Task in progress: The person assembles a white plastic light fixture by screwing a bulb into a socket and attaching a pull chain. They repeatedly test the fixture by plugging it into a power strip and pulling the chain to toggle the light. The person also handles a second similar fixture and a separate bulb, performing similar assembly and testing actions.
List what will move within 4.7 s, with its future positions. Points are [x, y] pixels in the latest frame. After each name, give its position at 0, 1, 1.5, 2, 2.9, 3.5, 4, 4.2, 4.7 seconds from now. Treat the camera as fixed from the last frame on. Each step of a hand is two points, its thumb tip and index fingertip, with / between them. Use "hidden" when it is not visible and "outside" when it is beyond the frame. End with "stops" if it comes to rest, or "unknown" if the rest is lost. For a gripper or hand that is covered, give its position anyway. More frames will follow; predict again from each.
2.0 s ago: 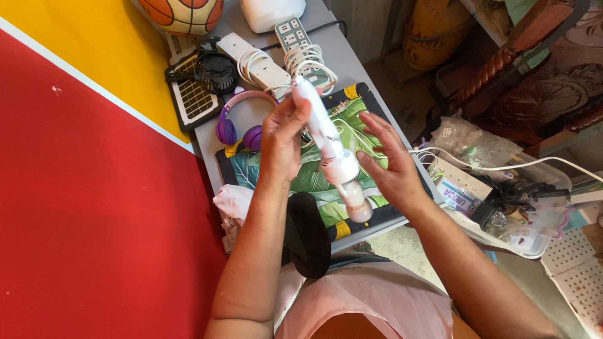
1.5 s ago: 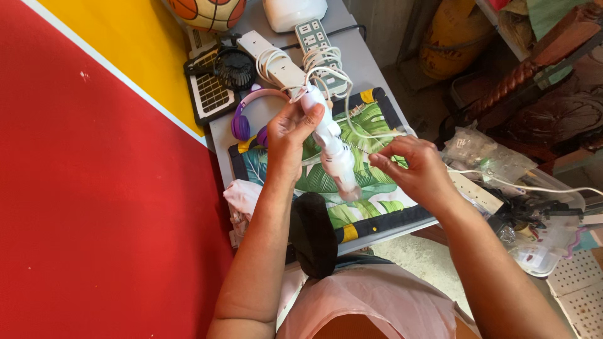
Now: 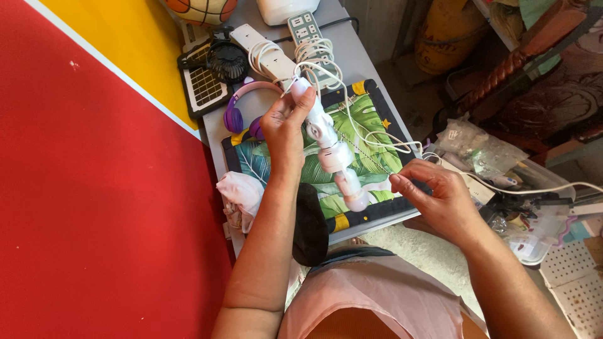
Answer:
white light fixture with bulb and pull chain: [329, 146] [333, 149] [340, 146] [412, 155] [509, 168] outside outside outside outside
left hand: [309, 93]/[308, 85] [322, 100]/[318, 90] [336, 98]/[330, 85] [415, 106]/[409, 96] [534, 127]/[520, 115] outside outside outside outside
right hand: [393, 182]/[394, 187] [389, 180]/[390, 187] [394, 187]/[390, 187] [456, 214]/[455, 222] outside outside outside outside outside

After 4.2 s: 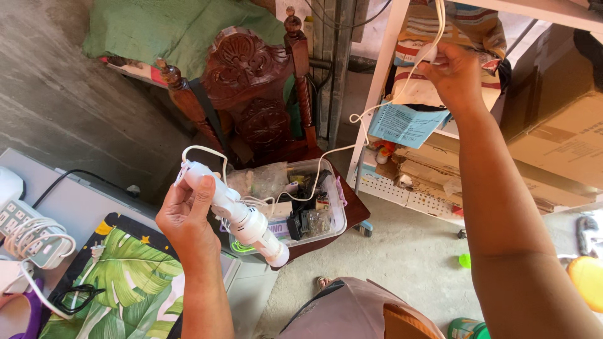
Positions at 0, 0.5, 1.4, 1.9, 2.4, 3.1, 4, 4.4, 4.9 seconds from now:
white light fixture with bulb and pull chain: [237, 214] [237, 218] [238, 250] [231, 252] [230, 246] [218, 241] [225, 245] stops
left hand: [206, 179]/[199, 169] [207, 182]/[201, 175] [204, 209]/[210, 195] [193, 213]/[197, 197] [179, 216]/[178, 198] [172, 217]/[168, 201] [200, 215]/[197, 202] [187, 215]/[188, 202] [198, 211]/[194, 200]
right hand: [420, 66]/[424, 49] [438, 67]/[451, 41] [280, 240]/[277, 237] [292, 237]/[291, 236] [310, 250]/[308, 250] [299, 254]/[303, 250] [280, 236]/[287, 233] [288, 251]/[295, 246] [294, 247]/[300, 242]

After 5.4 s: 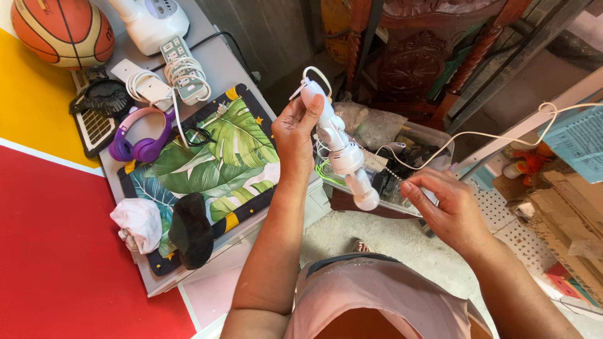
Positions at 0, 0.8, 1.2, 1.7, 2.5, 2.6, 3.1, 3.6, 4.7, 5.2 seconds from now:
white light fixture with bulb and pull chain: [339, 146] [349, 150] [348, 149] [347, 148] [343, 161] [343, 160] [329, 153] [319, 147] [344, 162] [340, 161]
left hand: [319, 100]/[320, 92] [347, 105]/[343, 96] [350, 106]/[344, 94] [352, 107]/[345, 97] [337, 108]/[328, 104] [338, 109]/[329, 104] [309, 97]/[301, 91] [286, 93]/[280, 94] [326, 115]/[332, 105] [339, 130]/[340, 120]
right hand: [402, 190]/[406, 189] [378, 157]/[378, 139] [365, 146]/[371, 142] [363, 147]/[367, 140] [368, 153]/[376, 154] [367, 153]/[373, 152] [384, 168]/[379, 153] [373, 205]/[370, 187] [353, 185]/[343, 167] [346, 197]/[340, 168]

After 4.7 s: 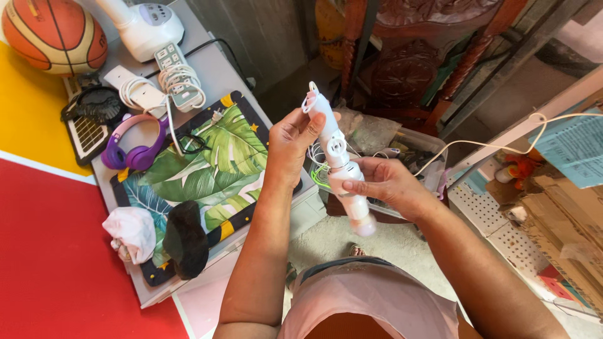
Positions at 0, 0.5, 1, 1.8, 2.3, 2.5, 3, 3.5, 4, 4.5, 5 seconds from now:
white light fixture with bulb and pull chain: [339, 163] [335, 162] [299, 139] [459, 107] [463, 117] [458, 118] [455, 122] [454, 125] [453, 128] stops
left hand: [320, 116]/[326, 107] [333, 132]/[334, 121] [289, 99]/[287, 78] [478, 53]/[473, 47] [487, 65]/[479, 61] [482, 65]/[474, 62] [477, 68]/[470, 64] [473, 71]/[470, 65] [473, 74]/[469, 68] [471, 75]/[467, 70] [470, 77]/[466, 72]
right hand: [348, 186]/[338, 168] [341, 198]/[335, 169] [527, 183]/[518, 173] outside [602, 56]/outside outside outside [602, 58]/outside outside outside outside

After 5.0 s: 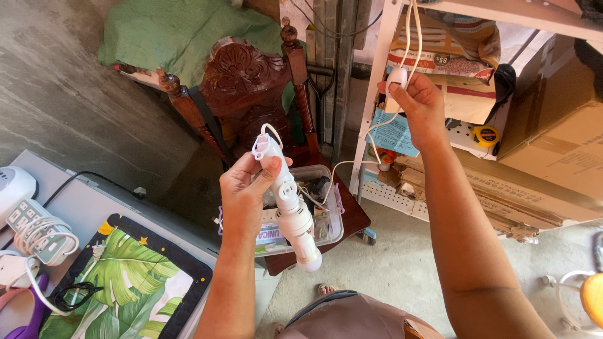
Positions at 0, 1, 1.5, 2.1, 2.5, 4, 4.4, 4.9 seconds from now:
white light fixture with bulb and pull chain: [288, 204] [157, 292] [173, 284] [165, 278] [154, 300] [151, 289] [150, 285] [154, 273]
left hand: [277, 161]/[279, 152] [113, 266]/[122, 278] [148, 260]/[137, 279] [138, 263]/[140, 273] [121, 281]/[126, 276] [100, 282]/[107, 266] [122, 282]/[139, 261] outside
right hand: [393, 87]/[392, 76] [330, 171]/[323, 161] [221, 323]/[207, 305] outside [147, 316]/[152, 291] [157, 297]/[157, 294] [154, 287]/[160, 291] [157, 285]/[160, 281]

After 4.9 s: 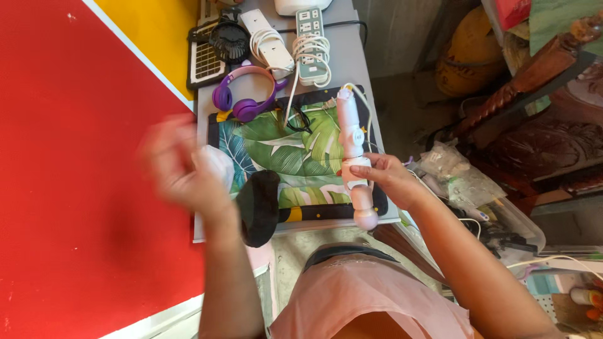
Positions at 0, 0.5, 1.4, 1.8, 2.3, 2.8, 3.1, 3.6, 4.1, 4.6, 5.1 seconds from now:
white light fixture with bulb and pull chain: [355, 157] [354, 162] [356, 151] [351, 157] [345, 170] [348, 164] [348, 165] [348, 163] [342, 158] [340, 151] [336, 152]
left hand: [199, 132]/[193, 129] [343, 151]/[344, 143] [327, 161]/[332, 161] [320, 158]/[318, 155] [337, 126]/[345, 120] [344, 122]/[334, 114] [340, 123]/[333, 115] [334, 118]/[324, 115] [326, 116]/[329, 116] [325, 111]/[323, 108] [327, 101]/[325, 101]
right hand: [354, 170]/[346, 165] [355, 162]/[341, 163] [361, 157]/[351, 155] [360, 163]/[344, 161] [347, 185]/[336, 173] [344, 182]/[345, 166] [345, 181]/[345, 165] [343, 177]/[348, 161] [338, 172]/[342, 159] [331, 166]/[347, 145] [322, 163]/[348, 145]

